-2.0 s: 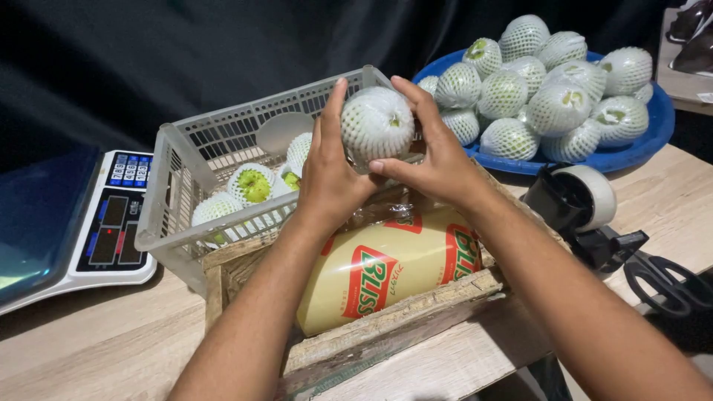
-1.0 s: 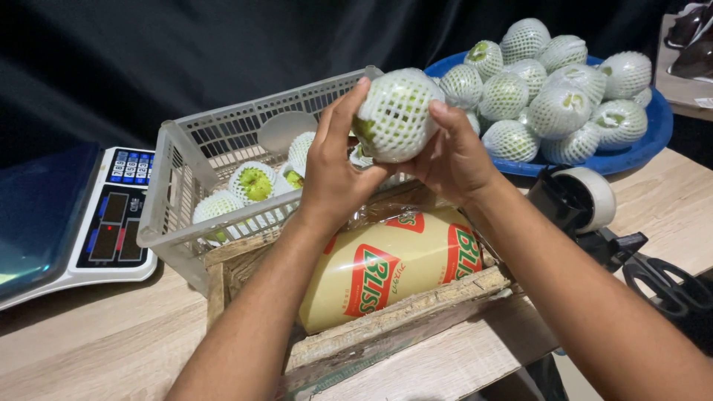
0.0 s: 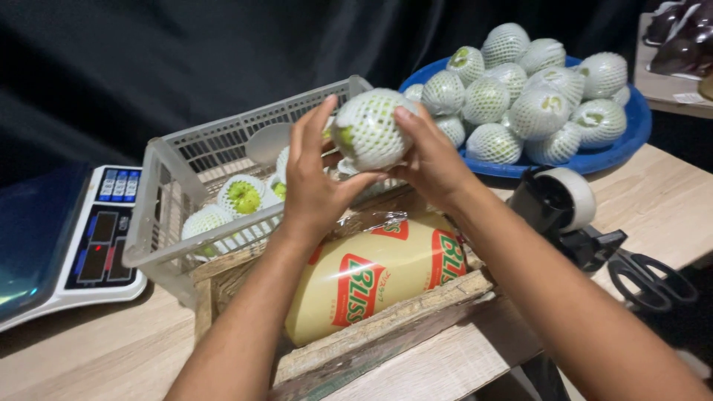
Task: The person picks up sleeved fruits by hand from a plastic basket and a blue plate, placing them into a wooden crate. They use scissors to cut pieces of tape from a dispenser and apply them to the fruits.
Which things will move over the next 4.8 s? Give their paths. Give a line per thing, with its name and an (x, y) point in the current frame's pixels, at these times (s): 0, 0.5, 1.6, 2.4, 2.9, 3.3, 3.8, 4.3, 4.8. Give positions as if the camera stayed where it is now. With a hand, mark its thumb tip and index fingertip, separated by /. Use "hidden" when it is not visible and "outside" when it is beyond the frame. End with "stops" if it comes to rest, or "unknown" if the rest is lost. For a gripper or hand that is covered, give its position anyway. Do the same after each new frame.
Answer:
green fruit in white foam net and film: (373, 129) (405, 124) (518, 75) (487, 55) stops
green fruit in white foam net: (242, 196) (242, 196) (242, 196) (250, 199) (193, 182) (208, 179) (195, 129) (263, 112) (246, 63)
left hand: (382, 173)/(326, 97) (382, 184)/(339, 114) (468, 135)/(464, 85) (271, 208)/(262, 195) (262, 200)/(267, 190) (268, 211)/(271, 191) (280, 148)/(255, 115) (276, 118)/(308, 128) (225, 100)/(293, 103)
right hand: (400, 109)/(391, 99) (379, 130)/(389, 117) (511, 95)/(540, 72) (295, 189)/(287, 156) (277, 197)/(267, 189) (273, 204)/(267, 200) (322, 119)/(308, 110) (342, 116)/(327, 119) (316, 119)/(307, 110)

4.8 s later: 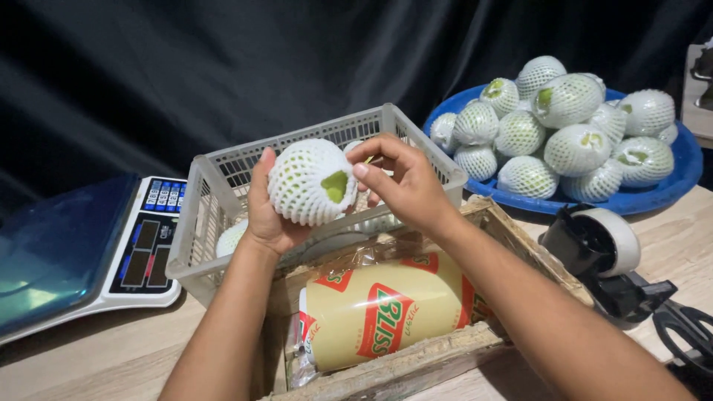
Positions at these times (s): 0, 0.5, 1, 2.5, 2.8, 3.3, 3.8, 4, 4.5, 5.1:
green fruit in white foam net: (312, 182) (312, 174) (315, 171) (336, 177) (335, 175) (333, 173) (335, 172) (337, 171) (386, 129) (475, 173)
left hand: (264, 142)/(330, 145) (290, 145)/(323, 152) (309, 143)/(309, 144) (358, 187)/(319, 130) (349, 174)/(319, 134) (336, 165)/(320, 139) (329, 161)/(322, 138) (327, 162)/(321, 138) (418, 242)/(414, 233) (404, 227)/(402, 217)
right hand: (354, 165)/(346, 154) (342, 170)/(351, 156) (348, 180)/(363, 142) (345, 203)/(345, 134) (346, 207)/(345, 131) (344, 203)/(347, 128) (350, 207)/(355, 125) (347, 204)/(353, 128) (401, 115)/(400, 99) (507, 153)/(454, 132)

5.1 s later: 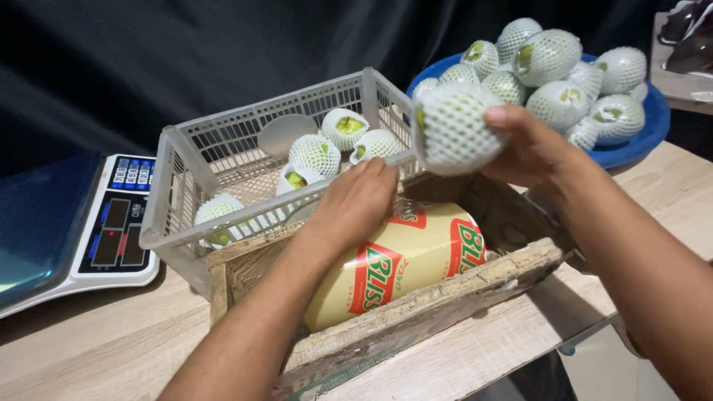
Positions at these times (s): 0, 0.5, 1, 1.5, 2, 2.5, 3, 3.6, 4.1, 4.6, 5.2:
green fruit in white foam net: (457, 128) (487, 216) (490, 218) (474, 215) (478, 216) (482, 205) (489, 210) (479, 201) (489, 179) (511, 168) (414, 208)
yellow Bliss cling film roll: (396, 265) (393, 279) (394, 281) (397, 286) (400, 281) (404, 276) (404, 276) (404, 276) (399, 272) (402, 252) (376, 248)
left hand: (387, 201)/(384, 191) (394, 208)/(395, 202) (397, 205)/(394, 199) (403, 200)/(399, 196) (399, 188)/(397, 185) (378, 227)/(355, 247) (348, 244)/(350, 252) (350, 176)/(347, 182) (391, 152)/(386, 163) (441, 151)/(442, 144) (437, 64)/(406, 86)
right hand: (488, 116)/(434, 99) (502, 195)/(444, 206) (500, 203)/(450, 216) (479, 200)/(441, 213) (497, 198)/(439, 208) (516, 184)/(440, 191) (526, 193)/(439, 190) (513, 183)/(437, 182) (534, 159)/(450, 153) (568, 143)/(474, 148) (439, 195)/(399, 179)

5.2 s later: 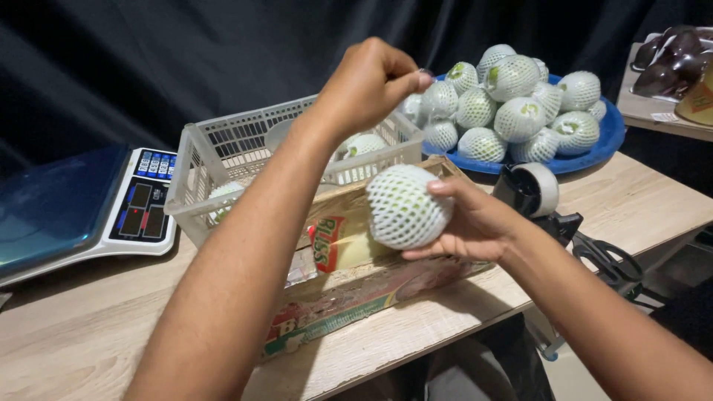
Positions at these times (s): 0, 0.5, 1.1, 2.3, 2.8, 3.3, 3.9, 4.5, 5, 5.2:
green fruit in white foam net: (409, 206) (408, 198) (406, 190) (400, 185) (416, 203) (420, 198) (421, 194) (400, 191) (385, 188) (381, 184)
yellow Bliss cling film roll: (373, 236) (409, 249) (391, 244) (412, 252) stops
black-handled scissors: (598, 255) (598, 255) (598, 255) (598, 255) (598, 255) (598, 255) (598, 255) (595, 269) (593, 276) (595, 276)
left hand: (432, 81)/(405, 99) (459, 155)/(447, 166) (433, 259)/(439, 237) (408, 182)/(382, 186) (439, 246)/(395, 181) (424, 233)/(366, 194) (415, 187)/(413, 213) (420, 185)/(387, 198) (393, 180)/(381, 176) (390, 175)/(378, 187)
right hand: (430, 193)/(397, 181) (462, 147)/(405, 176) (417, 162)/(398, 173) (462, 210)/(456, 196) (457, 182)/(408, 223) (441, 194)/(415, 202) (424, 216)/(430, 185) (503, 214)/(497, 174) (586, 287)/(615, 287) (596, 291)/(612, 285)

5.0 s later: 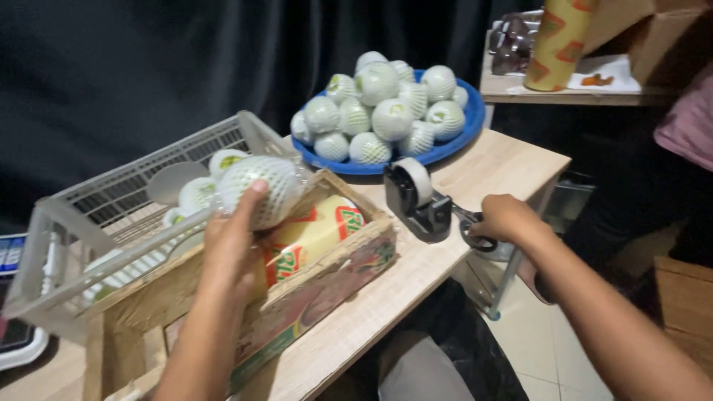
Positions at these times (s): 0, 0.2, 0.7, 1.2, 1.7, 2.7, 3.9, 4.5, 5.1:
green fruit in white foam net: (261, 192) (257, 189) (254, 187) (258, 192) (241, 190) (207, 180) (177, 180) (216, 155) (198, 169)
black-handled scissors: (472, 223) (475, 223) (487, 162) (392, 172) (311, 200) (519, 218) (501, 241) stops
left hand: (261, 182)/(258, 182) (257, 178)/(260, 193) (250, 176)/(263, 192) (251, 187)/(271, 201) (209, 175)/(251, 203) (206, 182)/(206, 177) (221, 198)/(128, 178) (168, 160)/(181, 177) (110, 153)/(125, 170)
right hand: (471, 233)/(492, 227) (480, 234)/(492, 226) (487, 194)/(480, 155) (407, 198)/(409, 169) (312, 215)/(307, 185) (523, 232)/(538, 235) (199, 137)/(201, 181) (199, 165)/(220, 133) (210, 208)/(189, 124)

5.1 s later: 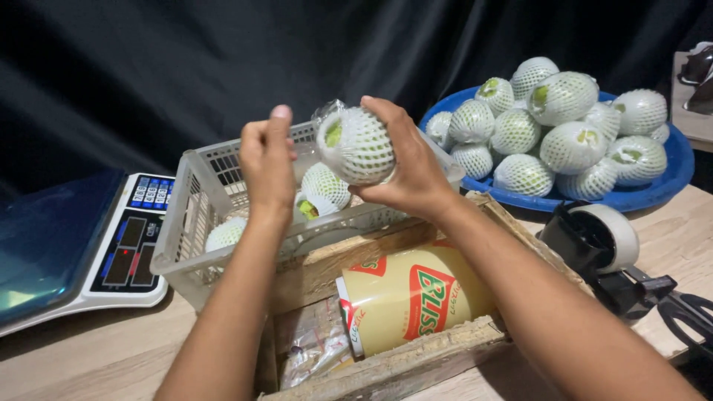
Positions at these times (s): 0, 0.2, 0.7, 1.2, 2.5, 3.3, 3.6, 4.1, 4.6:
green fruit in white foam net: (356, 145) (360, 143) (352, 154) (351, 160) (346, 157) (341, 160) (349, 183) (343, 176) (341, 184)
left hand: (281, 111)/(282, 129) (307, 116)/(283, 144) (290, 135)/(291, 145) (314, 144)/(317, 121) (301, 128)/(303, 125) (286, 128)/(293, 126) (313, 131)/(319, 119) (303, 127)/(308, 122) (323, 135)/(325, 127)
right hand: (352, 186)/(366, 97) (355, 185)/(367, 102) (355, 189)/(350, 117) (360, 194)/(346, 122) (344, 198)/(349, 117) (330, 197)/(342, 122) (401, 105)/(369, 118) (333, 205)/(346, 139) (333, 190)/(346, 156)

